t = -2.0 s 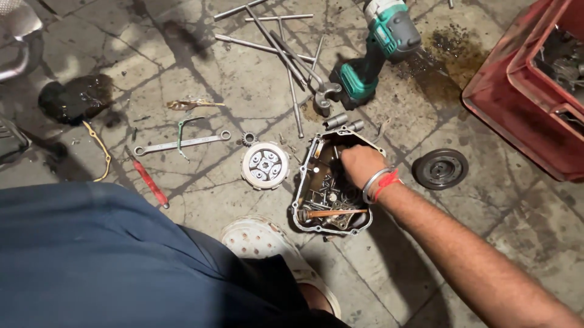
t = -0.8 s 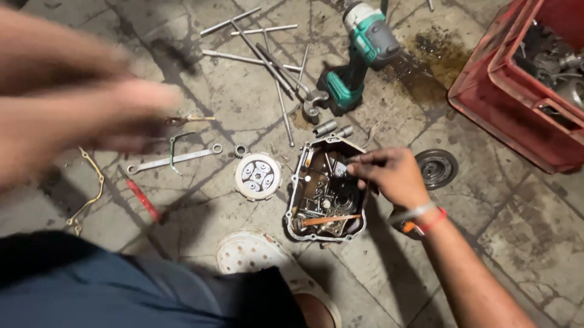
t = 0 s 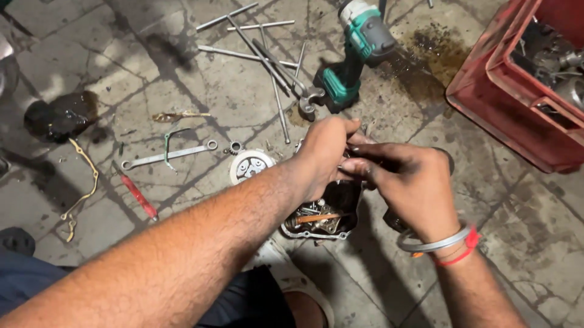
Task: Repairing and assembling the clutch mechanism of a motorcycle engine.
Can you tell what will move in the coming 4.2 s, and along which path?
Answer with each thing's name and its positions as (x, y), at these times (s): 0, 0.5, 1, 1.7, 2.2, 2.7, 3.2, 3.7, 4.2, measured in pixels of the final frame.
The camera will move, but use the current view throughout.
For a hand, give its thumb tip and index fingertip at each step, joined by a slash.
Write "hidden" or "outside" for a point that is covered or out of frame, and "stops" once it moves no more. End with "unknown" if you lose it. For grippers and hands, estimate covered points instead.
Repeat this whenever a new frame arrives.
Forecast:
small splined metal washer: hidden hidden hidden hidden (330, 157) hidden outside outside outside
left hand: (352, 120)/(371, 143) (298, 121)/(306, 134) (284, 125)/(292, 135) (291, 113)/(293, 127) (199, 96)/(177, 121) unknown
right hand: (354, 166)/(358, 150) (336, 179)/(340, 175) (337, 174)/(340, 174) (343, 174)/(350, 167) (350, 153)/(341, 142) unknown

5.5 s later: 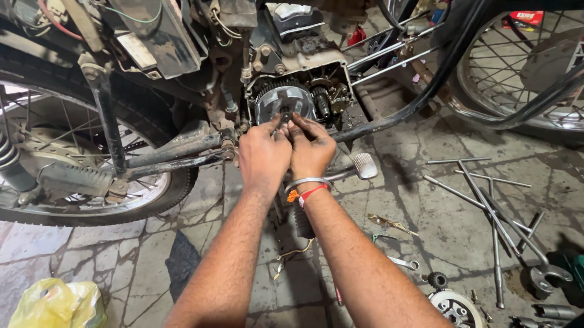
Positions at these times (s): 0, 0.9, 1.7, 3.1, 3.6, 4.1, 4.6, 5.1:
left hand: (282, 128)/(276, 114) (284, 129)/(276, 114) (281, 137)/(274, 115) (282, 134)/(276, 114) (281, 131)/(274, 113) (282, 131)/(271, 110) (283, 133)/(273, 111) (268, 152)/(272, 150)
right hand: (293, 126)/(295, 116) (291, 123)/(294, 115) (291, 126)/(291, 111) (292, 120)/(295, 110) (291, 126)/(293, 111) (288, 125)/(291, 112) (294, 133)/(288, 111) (308, 135)/(308, 126)

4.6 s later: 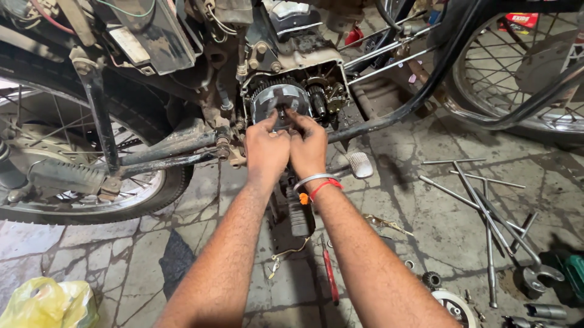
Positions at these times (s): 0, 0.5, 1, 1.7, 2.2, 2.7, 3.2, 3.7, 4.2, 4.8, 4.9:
dark metal lock washer: hidden hidden (302, 179) (277, 182) (282, 181) (286, 154) (288, 131) (281, 120) hidden hidden hidden
thin metal ring washer: hidden hidden (279, 182) (275, 193) (272, 201) (277, 196) hidden hidden hidden hidden hidden
left hand: (283, 133)/(273, 110) (268, 151)/(272, 149) (252, 163)/(270, 143) (245, 165)/(267, 145) (228, 169)/(277, 144) (254, 163)/(272, 145) (262, 172)/(253, 161) (254, 173)/(247, 165) (248, 174)/(243, 173) (242, 179)/(240, 173) (243, 176)/(239, 170)
right hand: (294, 132)/(288, 110) (309, 134)/(309, 125) (283, 194)/(286, 174) (279, 192)/(282, 182) (291, 188)/(288, 173) (279, 173)/(286, 163) (291, 125)/(294, 122) (287, 123)/(291, 115) (294, 129)/(291, 115) (310, 134)/(311, 128) (298, 151)/(299, 144)

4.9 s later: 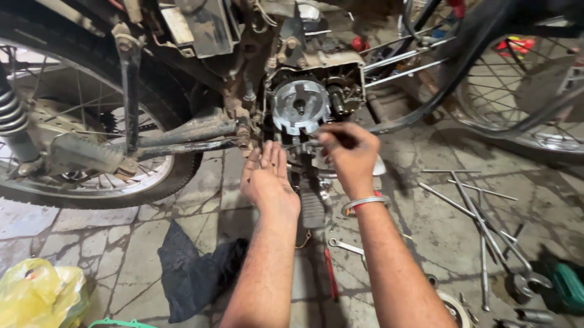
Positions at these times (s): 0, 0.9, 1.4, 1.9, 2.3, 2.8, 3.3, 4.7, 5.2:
dark metal lock washer: hidden (328, 135) (309, 125) (311, 110) stops
left hand: (261, 159)/(258, 153) (303, 139)/(304, 128) (304, 130)/(302, 127) (304, 105)/(300, 106) (302, 105)/(299, 104) (301, 106)/(298, 102) (302, 118)/(300, 100) (311, 121)/(302, 101) (315, 107)/(303, 102)
right hand: (320, 137)/(321, 131) (334, 137)/(338, 131) (317, 125)/(318, 119) (322, 120)/(322, 109) (321, 125)/(321, 111) (319, 133)/(320, 116) (323, 133)/(318, 110) (301, 156)/(306, 147) (299, 153)/(311, 139)

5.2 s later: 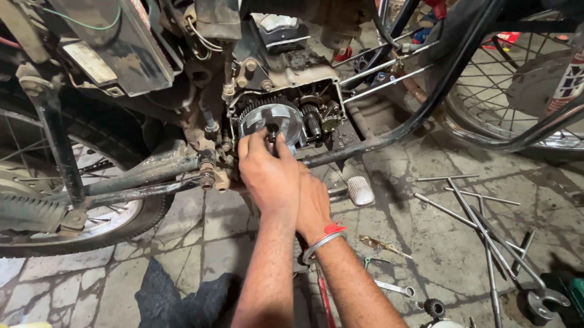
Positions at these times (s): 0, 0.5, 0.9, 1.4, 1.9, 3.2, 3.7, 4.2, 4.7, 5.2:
left hand: (279, 137)/(266, 132) (279, 136)/(267, 130) (281, 138)/(269, 132) (280, 132)/(269, 126) (278, 138)/(269, 127) (289, 141)/(270, 130) (280, 148)/(267, 130) (286, 143)/(267, 131) (288, 151)/(267, 132) (286, 146)/(267, 131)
right hand: (272, 184)/(284, 165) (355, 202)/(357, 194) (356, 194)/(360, 193) (338, 179)/(349, 176) (358, 187)/(364, 183) (290, 138)/(293, 126) (287, 141)/(288, 126) (287, 142)/(288, 126) (278, 149)/(286, 129) (287, 145)/(291, 127)

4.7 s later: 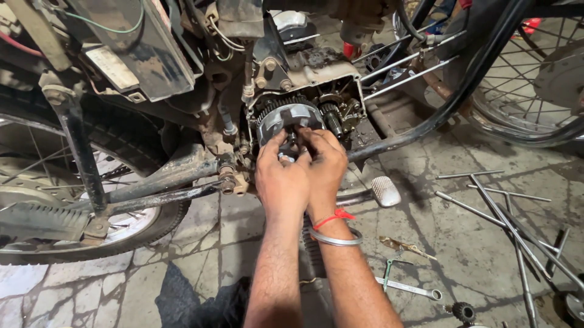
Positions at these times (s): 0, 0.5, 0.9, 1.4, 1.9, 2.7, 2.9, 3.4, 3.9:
left hand: (304, 152)/(281, 133) (302, 148)/(281, 132) (288, 153)/(280, 133) (292, 149)/(280, 130) (293, 147)/(282, 132) (292, 149)/(281, 132) (291, 150)/(280, 135) (271, 156)/(268, 145) (255, 158)/(290, 135)
right hand: (293, 151)/(301, 129) (303, 146)/(306, 127) (291, 146)/(307, 123) (292, 146)/(307, 124) (291, 145)/(307, 127) (292, 145)/(308, 127) (292, 145)/(308, 126) (303, 147)/(317, 131) (317, 197)/(324, 183)

